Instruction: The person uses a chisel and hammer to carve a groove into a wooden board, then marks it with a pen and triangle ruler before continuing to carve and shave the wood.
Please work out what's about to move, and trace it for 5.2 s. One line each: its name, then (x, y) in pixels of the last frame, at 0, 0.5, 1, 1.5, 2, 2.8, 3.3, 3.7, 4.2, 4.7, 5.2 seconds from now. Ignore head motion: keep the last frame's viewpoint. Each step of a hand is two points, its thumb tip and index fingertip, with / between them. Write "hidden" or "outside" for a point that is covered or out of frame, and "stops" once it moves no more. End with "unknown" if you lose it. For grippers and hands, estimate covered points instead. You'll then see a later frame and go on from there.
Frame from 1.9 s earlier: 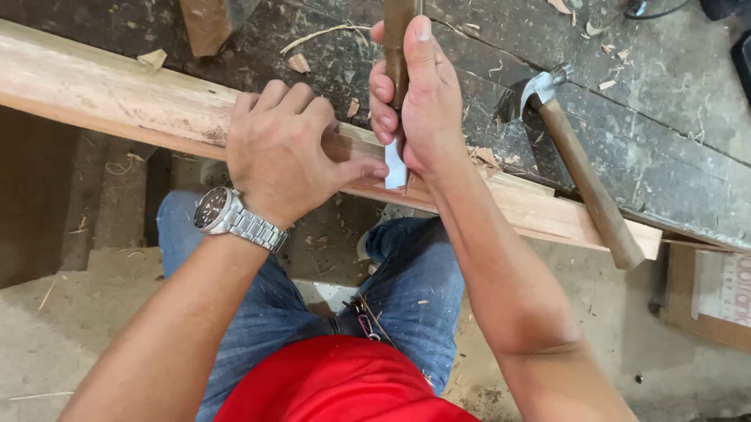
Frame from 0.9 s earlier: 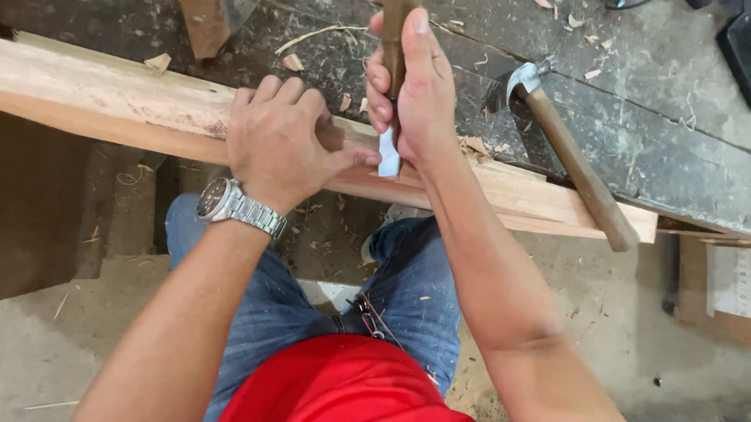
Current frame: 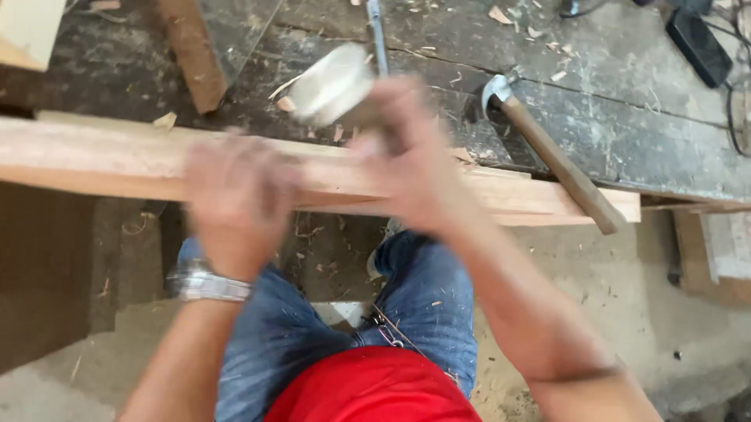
wood-handled chisel with white cap: (375, 117) (274, 183) (277, 172) (324, 95) (498, 104) (495, 139) (502, 142) (492, 136) (561, 140) (540, 201) (463, 281)
left hand: (289, 169)/(272, 151) (179, 136)/(180, 139) (153, 141)/(159, 138) (157, 152)/(163, 142) (420, 264)/(409, 242) (310, 157)/(296, 175) (307, 159)/(295, 175) (303, 157)/(291, 173) (302, 151)/(288, 166) (386, 191)/(366, 139) (457, 268)/(471, 264)
right hand: (354, 146)/(363, 105) (224, 212)/(241, 170) (229, 193)/(252, 157) (293, 114)/(324, 83) (512, 67)/(499, 81) (477, 104)/(479, 128) (519, 98)/(502, 143) (485, 100)/(483, 131) (613, 96)/(559, 139) (528, 206)/(510, 186) (467, 354)/(488, 287)

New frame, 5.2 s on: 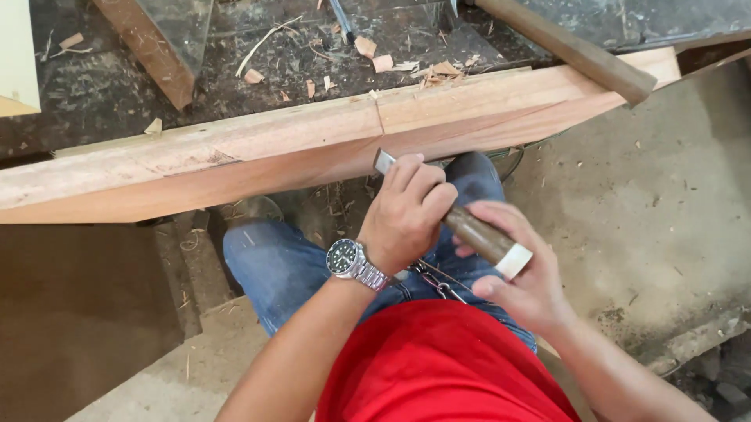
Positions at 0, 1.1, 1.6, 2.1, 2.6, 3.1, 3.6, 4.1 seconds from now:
wood-handled chisel with white cap: (448, 213) (439, 220) (432, 218) (428, 217) (445, 244) (573, 125) outside outside
left hand: (443, 204)/(450, 194) (433, 210)/(442, 202) (435, 210)/(435, 202) (433, 213)/(430, 202) (440, 231)/(435, 204) (427, 197)/(432, 176) (327, 95)/(311, 84) (314, 78)/(299, 101)
right hand: (468, 277)/(475, 211) (450, 265)/(460, 219) (444, 265)/(457, 217) (436, 268)/(446, 221) (434, 258)/(449, 219) (595, 121)/(556, 103) outside outside

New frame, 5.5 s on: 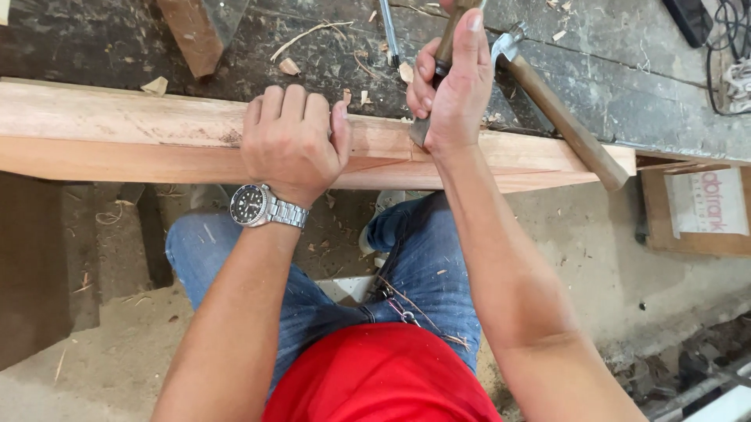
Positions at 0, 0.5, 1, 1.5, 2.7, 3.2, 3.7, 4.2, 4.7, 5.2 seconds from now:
wood-handled chisel with white cap: (446, 59) (442, 59) (447, 66) (451, 70) (445, 78) (447, 84) (480, 86) (740, 55) (586, 35) outside
claw hammer with wooden handle: (555, 111) (555, 111) (555, 111) (555, 111) (555, 111) (555, 111) (555, 111) (555, 111) (555, 111) (572, 115)
left hand: (340, 104)/(322, 118) (340, 107)/(322, 121) (338, 103)/(320, 117) (336, 104)/(318, 118) (332, 98)/(316, 111) (333, 99)/(319, 110) (333, 96)/(314, 111) (332, 103)/(318, 115) (400, 179)/(394, 129) (380, 187)/(405, 148)
right hand: (478, 18)/(441, 0) (473, 16)/(433, 42) (479, 18)/(439, 43) (485, 26)/(441, 58) (487, 44)/(452, 20) (492, 49)/(453, 41) (480, 73)/(455, 37) (607, 70)/(569, 65) (490, 12)/outside (543, 104)/(556, 98)

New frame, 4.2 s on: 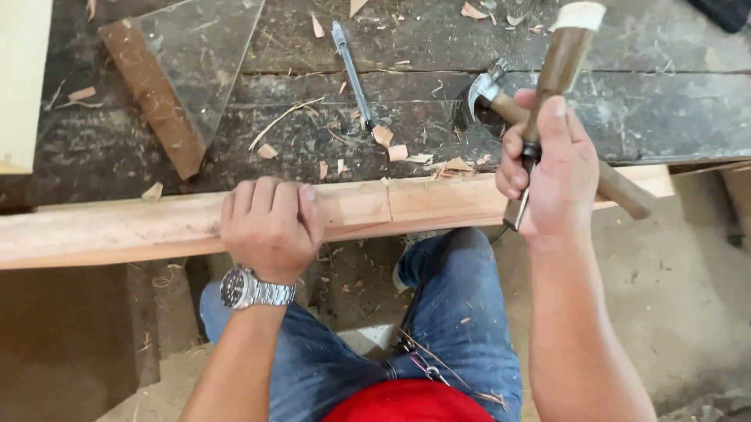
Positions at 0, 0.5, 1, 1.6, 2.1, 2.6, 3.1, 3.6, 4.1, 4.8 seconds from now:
wood-handled chisel with white cap: (543, 117) (495, 86) (457, 74) stops
claw hammer with wooden handle: (561, 148) (561, 148) (571, 130) (653, 107) stops
grooved wooden board: (340, 211) (340, 211) (340, 211) (347, 196) (297, 234) (325, 274) (303, 232) (599, 165) outside (382, 224)
left hand: (307, 185)/(299, 197) (388, 236)/(370, 193) (375, 246)/(385, 208) (124, 228)/(34, 169) (130, 327)/outside unknown
right hand: (560, 96)/(527, 97) (446, 66)/(467, 38) (539, 127)/(554, 116) (464, 194)/(471, 158) (466, 257)/(475, 204) (550, 340)/(605, 280) (571, 361)/(657, 318) (709, 323)/(704, 285) outside (470, 250)/(448, 233)

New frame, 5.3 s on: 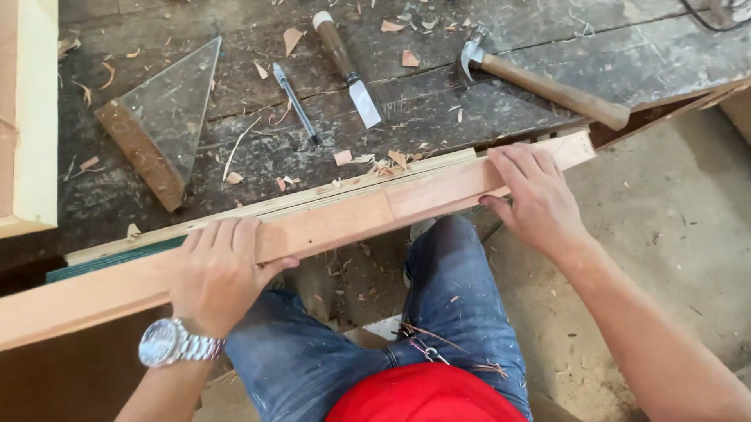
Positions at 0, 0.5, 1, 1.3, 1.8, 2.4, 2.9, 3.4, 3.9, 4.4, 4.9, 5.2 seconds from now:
grooved wooden board: (334, 223) (342, 202) (352, 225) (363, 228) (386, 220) (292, 233) (234, 286) hidden hidden hidden hidden hidden
left hand: (295, 261)/(251, 223) (291, 245)/(260, 206) (351, 232)/(336, 197) (389, 219)/(392, 214) (299, 256)/(302, 261) (273, 262)/(302, 233) (248, 292)/(290, 249) unknown
right hand: (484, 202)/(490, 150) (474, 192)/(479, 148) (478, 195)/(487, 151) (478, 203)/(487, 161) (458, 215)/(463, 167) (434, 193)/(432, 159) (404, 163)/(399, 122) (140, 37)/outside unknown

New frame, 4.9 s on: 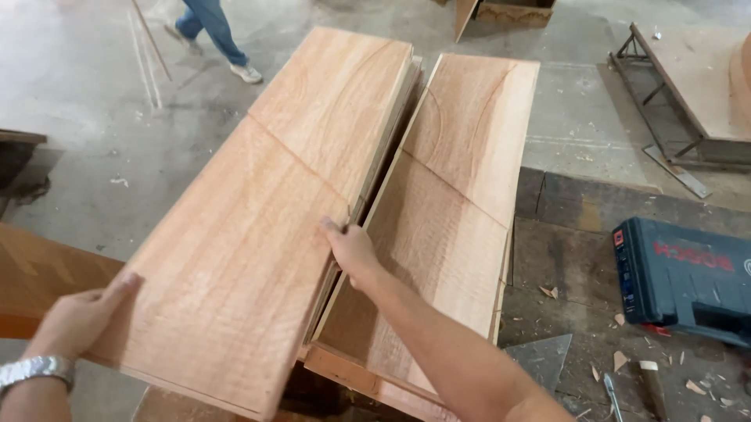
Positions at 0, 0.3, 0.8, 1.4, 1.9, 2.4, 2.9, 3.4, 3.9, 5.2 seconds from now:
grooved wooden board: (270, 205) (257, 201) (245, 206) (282, 200) (367, 265) (367, 265) (367, 265) (367, 265) (367, 265) hidden
grooved wooden board with pale edge: (446, 205) (446, 205) (446, 205) (446, 205) (422, 213) (440, 215) (438, 239) (440, 244) (424, 255) (590, 417)
left hand: (133, 282)/(117, 308) (131, 281)/(111, 292) (86, 304)/(61, 317) (134, 331)/(125, 324) (183, 352)/(129, 366) (374, 302)/(341, 279) (376, 288)/(372, 285) (389, 290)/(366, 305) (399, 271)/(368, 287) unknown
right hand: (324, 219)/(327, 235) (312, 224)/(337, 245) (300, 260)/(337, 238) (313, 258)/(332, 241) (470, 275)/(467, 281) (503, 287)/(493, 289) (514, 256)/(501, 261) (512, 286)/(500, 289) (501, 244)/(491, 257) outside

